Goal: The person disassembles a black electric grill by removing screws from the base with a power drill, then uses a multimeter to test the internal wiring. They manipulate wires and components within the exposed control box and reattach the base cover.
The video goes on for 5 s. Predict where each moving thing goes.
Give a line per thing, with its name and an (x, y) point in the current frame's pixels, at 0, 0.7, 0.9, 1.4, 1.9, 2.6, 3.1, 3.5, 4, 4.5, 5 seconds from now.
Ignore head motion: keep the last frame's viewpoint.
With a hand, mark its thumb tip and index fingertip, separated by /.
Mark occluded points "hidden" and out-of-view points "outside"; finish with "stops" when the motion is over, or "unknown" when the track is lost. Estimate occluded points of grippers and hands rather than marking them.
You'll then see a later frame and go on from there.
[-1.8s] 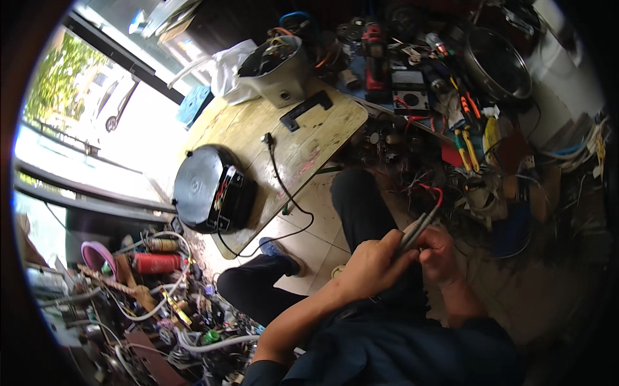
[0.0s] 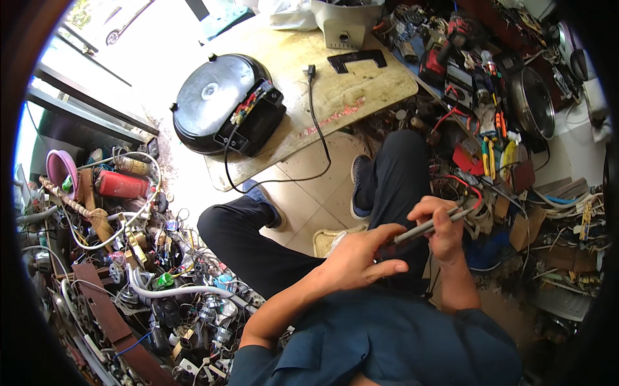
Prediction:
multimeter test probes with red and black leads: (426, 228) (467, 161) (469, 167) (462, 165) (452, 163) (441, 171) (437, 176) (438, 176) (441, 166) stops
black power plug with cord: (310, 72) (309, 75) (306, 75) (349, 111) (376, 153) (391, 159) (390, 162) (390, 163) (401, 170) (397, 173) (396, 174)
left hand: (403, 261)/(399, 227) (320, 80)/(301, 80) (310, 80)/(298, 76) (349, 116)/(341, 106) (378, 165)/(365, 145) (392, 171)/(379, 153) (391, 173)/(376, 157) (392, 174)/(377, 158) (400, 186)/(386, 154) stops
right hand: (441, 209)/(414, 217) (487, 155)/(466, 153) (470, 159)/(468, 157) (470, 157)/(458, 148) (454, 155)/(444, 146) (432, 158)/(428, 162) (427, 162)/(424, 162) (429, 162)/(425, 164) (443, 152)/(433, 157) stops

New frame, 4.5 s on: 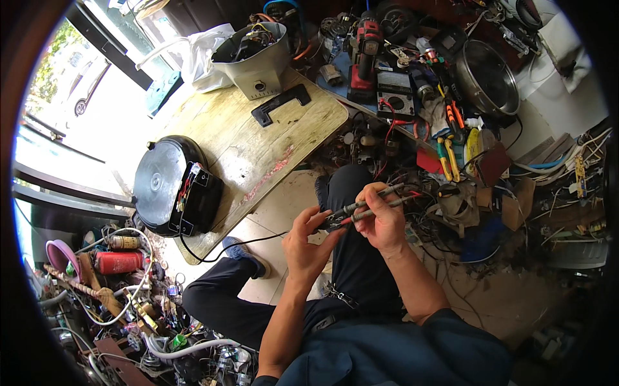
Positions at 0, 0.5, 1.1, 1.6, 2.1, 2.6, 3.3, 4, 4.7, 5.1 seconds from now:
multimeter test probes with red and black leads: (373, 205) (373, 205) (377, 212) (372, 222) (372, 222) (369, 225) (364, 224) (421, 64) (378, 57) (369, 62)
black power plug with cord: (332, 222) (331, 223) (325, 219) (323, 218) (326, 217) (326, 211) (324, 209) (296, 231) (305, 233) (304, 225)
left hand: (341, 232)/(316, 207) (339, 233)/(314, 208) (335, 227)/(309, 208) (335, 226)/(309, 211) (334, 225)/(306, 210) (334, 218)/(303, 204) (331, 216)/(302, 202) (305, 238)/(284, 223) (309, 242)/(298, 226) (307, 234)/(295, 220)
right hand: (373, 189)/(364, 198) (372, 190)/(364, 199) (374, 200)/(368, 202) (364, 212)/(358, 213) (364, 212)/(359, 212) (357, 217)/(352, 215) (348, 216)/(347, 213) (405, 47)/(402, 51) (379, 73)/(370, 40) (365, 81)/(366, 54)

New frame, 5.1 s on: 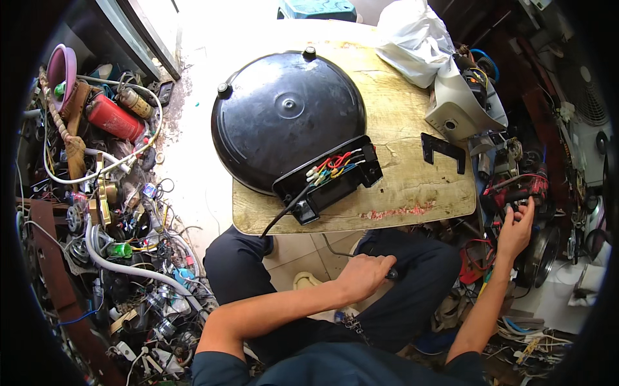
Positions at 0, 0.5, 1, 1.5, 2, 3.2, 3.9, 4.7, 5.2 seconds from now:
red rocker switch block with colored wires: (368, 153) (368, 153) (368, 153) (369, 158) (369, 157) (370, 155) (359, 138) (350, 137) (348, 140)
left hand: (385, 281)/(389, 265) (382, 273)/(387, 259) (378, 273)/(386, 258) stops
right hand: (509, 209)/(527, 196) (407, 182)/(410, 156) (368, 182)/(375, 152) (371, 168)/(371, 160) (374, 166)/(373, 159) (395, 164)/(388, 134) (393, 171)/(386, 119) (394, 177)/(375, 123) (388, 181)/(372, 126)

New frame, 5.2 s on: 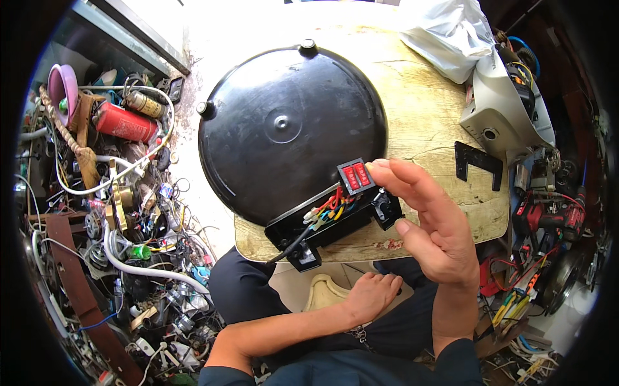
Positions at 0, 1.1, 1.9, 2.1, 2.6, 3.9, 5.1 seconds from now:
red rocker switch block with colored wires: (356, 177) (385, 178) (380, 180) (379, 185) (374, 184) (382, 191) (386, 178)
right hand: (407, 228)/(390, 159) (416, 199)/(415, 147) (375, 193)/(391, 175) (378, 195)/(389, 179) (370, 199)/(391, 186) (379, 202)/(395, 189) (395, 190)/(400, 171)

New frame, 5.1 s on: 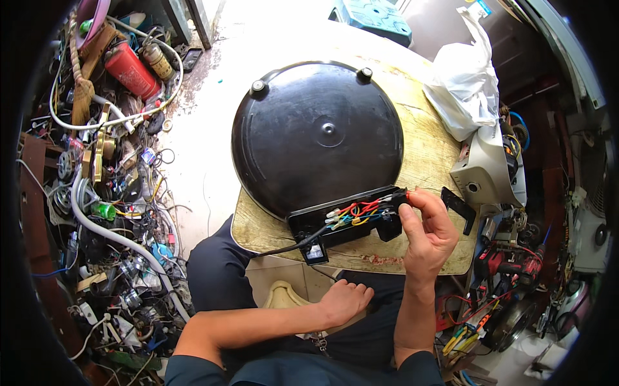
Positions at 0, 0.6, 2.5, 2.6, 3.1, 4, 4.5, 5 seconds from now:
red rocker switch block with colored wires: (401, 199) (404, 199) (399, 210) (398, 211) (391, 207) hidden hidden (369, 204)
right hand: (402, 210)/(411, 196) (402, 211)/(413, 203) (405, 214)/(420, 199) (406, 214)/(421, 199) (399, 208)/(410, 197) (356, 245)/(347, 227) (338, 246)/(326, 227) (358, 245)/(350, 225)

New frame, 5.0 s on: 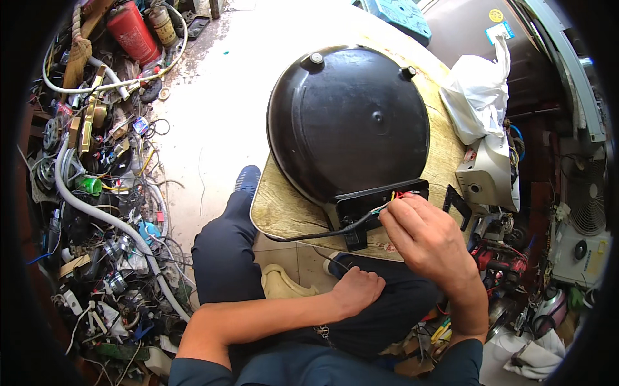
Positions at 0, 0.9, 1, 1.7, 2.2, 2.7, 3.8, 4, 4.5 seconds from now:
multimeter test probes with red and black leads: hidden hidden hidden (496, 275) (517, 286) (453, 309) hidden hidden hidden
black power plug with cord: hidden hidden hidden (349, 266) (348, 268) (346, 268) (349, 267) (349, 266) (364, 266)
red rocker switch block with colored wires: (401, 195) (425, 200) stops
red and black cordless drill: (500, 262) (500, 262) (500, 262) (500, 262) (500, 262) (500, 262) (498, 261) (502, 267) (516, 323)
left hand: (372, 291)/(371, 286) (370, 277)/(375, 265) (363, 280)/(369, 267) (344, 273)/(352, 259) (343, 275)/(353, 261) (340, 274)/(349, 261) (344, 273)/(350, 262) (346, 270)/(350, 262) (356, 279)/(358, 275)
right hand: (395, 233)/(391, 214) (387, 249)/(390, 230) (399, 263)/(406, 248) (492, 276)/(500, 273) (525, 280)/(526, 273) (489, 302)/(492, 295) (502, 252)/(498, 255) (511, 260)/(514, 259) (497, 340)/(510, 325)

